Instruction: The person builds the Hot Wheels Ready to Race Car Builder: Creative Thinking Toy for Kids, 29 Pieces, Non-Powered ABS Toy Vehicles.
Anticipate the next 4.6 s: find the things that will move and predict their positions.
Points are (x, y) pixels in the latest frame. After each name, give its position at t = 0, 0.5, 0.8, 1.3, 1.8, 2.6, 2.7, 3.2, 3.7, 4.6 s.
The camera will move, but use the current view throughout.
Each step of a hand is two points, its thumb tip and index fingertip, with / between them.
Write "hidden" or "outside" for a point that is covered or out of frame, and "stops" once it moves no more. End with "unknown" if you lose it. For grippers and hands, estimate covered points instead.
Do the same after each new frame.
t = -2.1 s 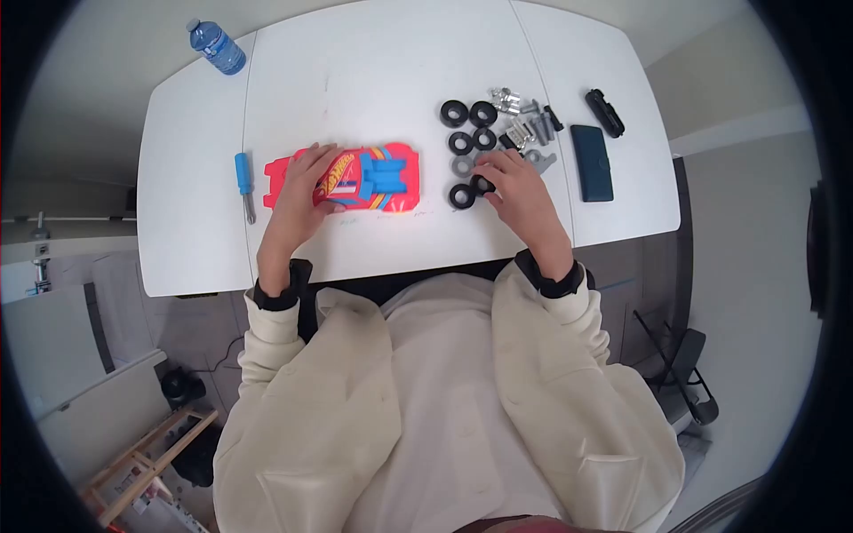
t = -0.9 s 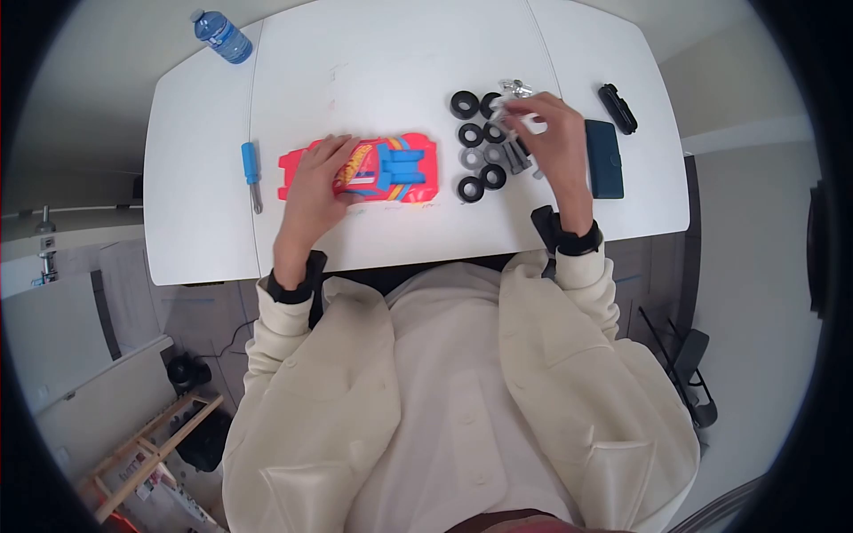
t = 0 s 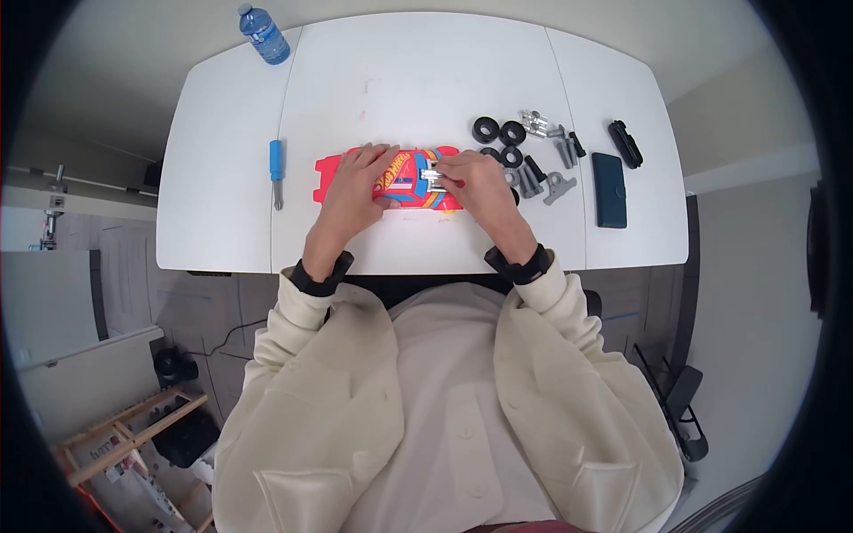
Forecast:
chrome engine block with two holes: (536, 124) (536, 124) (542, 122) (538, 112) (432, 172) (347, 170) (352, 172) (356, 169) (355, 165) (354, 156)
left hand: (385, 200)/(398, 144) (386, 202)/(397, 144) (385, 202)/(399, 143) (388, 200)/(398, 139) (425, 196)/(436, 141) (338, 183)/(343, 148) (345, 188)/(353, 152) (349, 196)/(346, 141) (399, 186)/(406, 143) (403, 188)/(413, 154)
right hand: (442, 175)/(442, 170) (443, 176)/(444, 170) (538, 124)/(539, 104) (541, 122)/(543, 95) (438, 187)/(432, 133) (440, 198)/(436, 145) (441, 201)/(436, 149) (457, 181)/(456, 136) (547, 184)/(549, 173) (528, 188)/(531, 177)

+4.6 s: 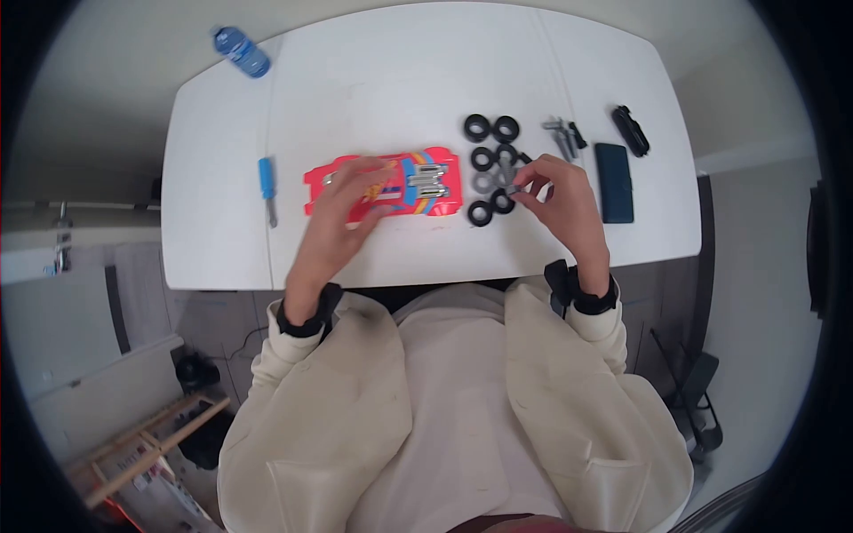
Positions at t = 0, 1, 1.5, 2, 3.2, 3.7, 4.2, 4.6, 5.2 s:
gray plastic bolt: (514, 189) (324, 173) (332, 177) (338, 177) hidden (334, 178) stops
gray plastic bolt: (520, 182) (520, 182) (520, 182) (520, 182) (520, 182) (526, 192) (431, 211) (321, 189) (327, 193)
left hand: (385, 205)/(391, 170) (330, 174)/(321, 158) (337, 180)/(334, 162) (320, 177)/(334, 154) (337, 176)/(332, 168) (323, 173)/(320, 151) (407, 233)/(410, 203) (328, 190)/(318, 172) (320, 208)/(337, 202)
right hand: (520, 192)/(523, 181) (407, 213)/(405, 152) (408, 212)/(406, 151) (408, 211)/(408, 151) (423, 208)/(419, 154) (528, 202)/(526, 187) (429, 216)/(428, 205) (405, 207)/(405, 156) (411, 210)/(407, 154)

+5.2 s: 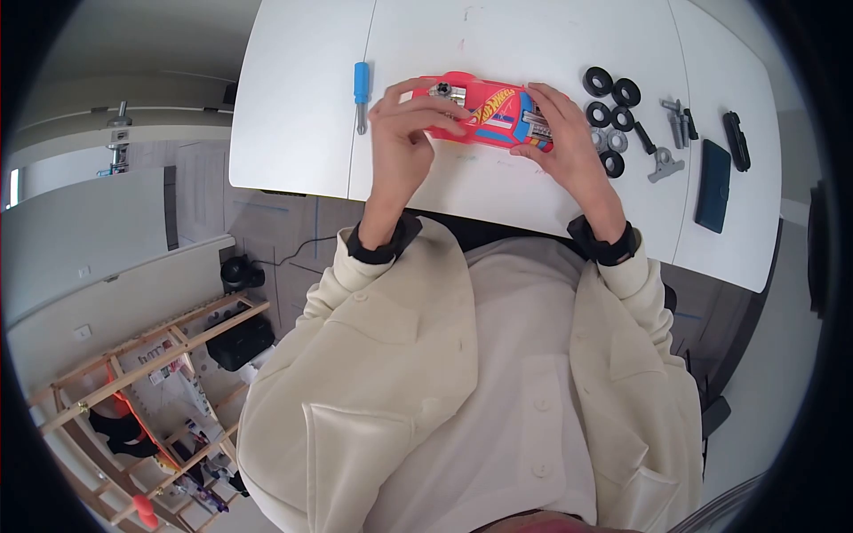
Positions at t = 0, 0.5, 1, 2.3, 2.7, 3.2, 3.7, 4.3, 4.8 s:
red toy car body: (482, 112) (483, 112) (483, 112) (487, 126) (489, 125) (461, 113) (462, 113) (511, 110) (515, 111)
chrome exhaust pipe piece: (536, 125) (536, 127) (536, 129) (488, 175) (491, 180) hidden hidden (483, 147) (486, 149)
chrome engine block with two holes: (448, 96) (448, 98) (448, 100) (482, 81) (488, 78) (461, 71) (464, 70) (505, 50) (513, 57)
gray plastic bolt: (441, 88) (442, 89) (442, 89) (490, 75) (496, 74) (469, 67) (471, 65) (501, 44) (511, 51)
gray plastic bolt: (434, 106) (440, 111) (441, 107) (479, 74) (485, 72) (453, 63) (452, 62) (489, 46) (501, 51)
wide black tire: (625, 92) (625, 92) (625, 92) (625, 92) (625, 92) (625, 92) (636, 86) (564, 76) (559, 82)
narrow black tire: (612, 164) (612, 164) (612, 164) (617, 163) (591, 172) stops
left hand: (423, 120)/(446, 117) (436, 105)/(443, 100) (430, 111)/(439, 93) (488, 137)/(470, 67) (516, 159)/(480, 77) (483, 153)/(448, 79) (482, 158)/(443, 78) (518, 151)/(476, 71) (527, 158)/(492, 72)

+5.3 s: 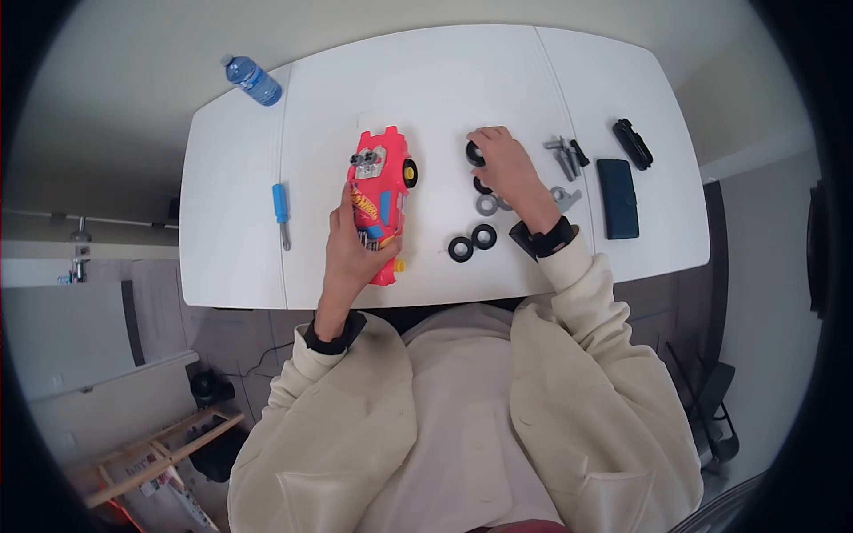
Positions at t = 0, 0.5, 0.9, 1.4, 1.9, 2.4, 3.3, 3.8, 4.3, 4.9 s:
wide black tire: (476, 152) (444, 162) (412, 202) (334, 191) (319, 186) (338, 176) hidden hidden hidden hidden
left hand: (396, 236)/(346, 180) (398, 235)/(344, 184) (391, 234)/(353, 175) (338, 198)/(326, 195) (324, 187)/(314, 183) (336, 172)/(333, 174) (370, 183)/(339, 153) stops
right hand: (478, 168)/(471, 136) (440, 171)/(441, 142) (408, 216)/(403, 178) (396, 218)/(410, 167) (378, 220)/(418, 160) (385, 224)/(409, 161) (390, 225)/(404, 167) (394, 219)/(400, 170) (508, 175)/(501, 161) (508, 180)/(505, 159)

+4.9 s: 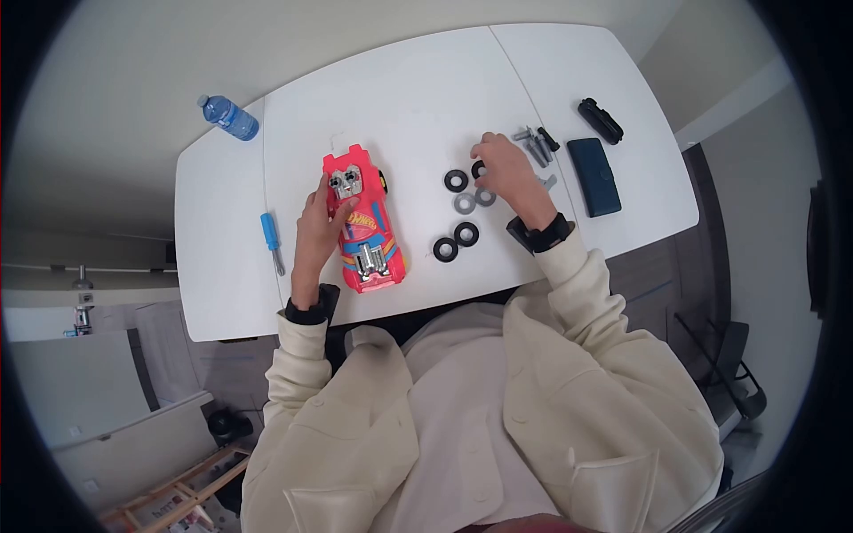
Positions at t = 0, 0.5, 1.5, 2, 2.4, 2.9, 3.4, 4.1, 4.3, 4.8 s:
narrow black tire: (480, 169) (424, 186) (380, 195) (402, 199) (402, 199) (402, 199) (401, 198) (402, 181) (399, 176) (406, 177)
narrow black tire: (456, 180) (456, 180) (456, 180) (452, 178) (446, 169) (370, 200) (308, 204) (325, 202) stops
left hand: (354, 197)/(326, 173) (354, 197)/(326, 173) (355, 202)/(325, 175) (343, 198)/(305, 170) (334, 199)/(319, 166) (376, 214)/(370, 196) (314, 211)/(308, 203) (327, 212)/(323, 188) (328, 212)/(326, 188) (330, 211)/(332, 184)
right hand: (483, 177)/(477, 157) (428, 192)/(423, 168) (392, 186)/(385, 172) (452, 177)/(449, 158) (452, 179)/(450, 158) (387, 211)/(375, 177) (414, 205)/(402, 182) (411, 188)/(410, 176) (409, 189)/(416, 180) (407, 191)/(410, 172)

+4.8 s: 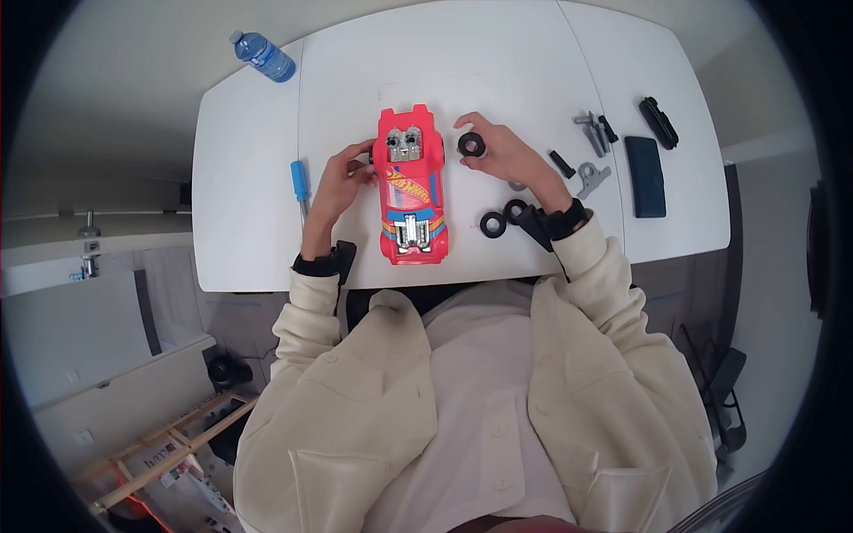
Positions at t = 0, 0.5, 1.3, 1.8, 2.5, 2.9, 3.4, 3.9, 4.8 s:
narrow black tire: (471, 144) (458, 149) (453, 150) (454, 150) (464, 148) (477, 147) (481, 151) (472, 160) (468, 159)
black plastic bolt: (561, 164) (561, 164) (561, 164) (561, 164) (561, 164) (561, 164) (561, 164) (553, 154) (464, 153)
left hand: (370, 167)/(376, 138) (374, 166)/(377, 138) (373, 165)/(375, 143) (371, 165)/(372, 138) (451, 185)/(459, 148) (459, 183)/(454, 157) (442, 183)/(453, 156) (441, 176)/(454, 153) (412, 170)/(398, 123)
right hand: (460, 157)/(466, 138) (452, 164)/(449, 137) (455, 158)/(451, 142) (455, 149)/(454, 140) (460, 150)/(460, 139) (492, 142)/(490, 126) (595, 168)/(600, 153) (569, 163)/(568, 155) (466, 158)/(464, 144)

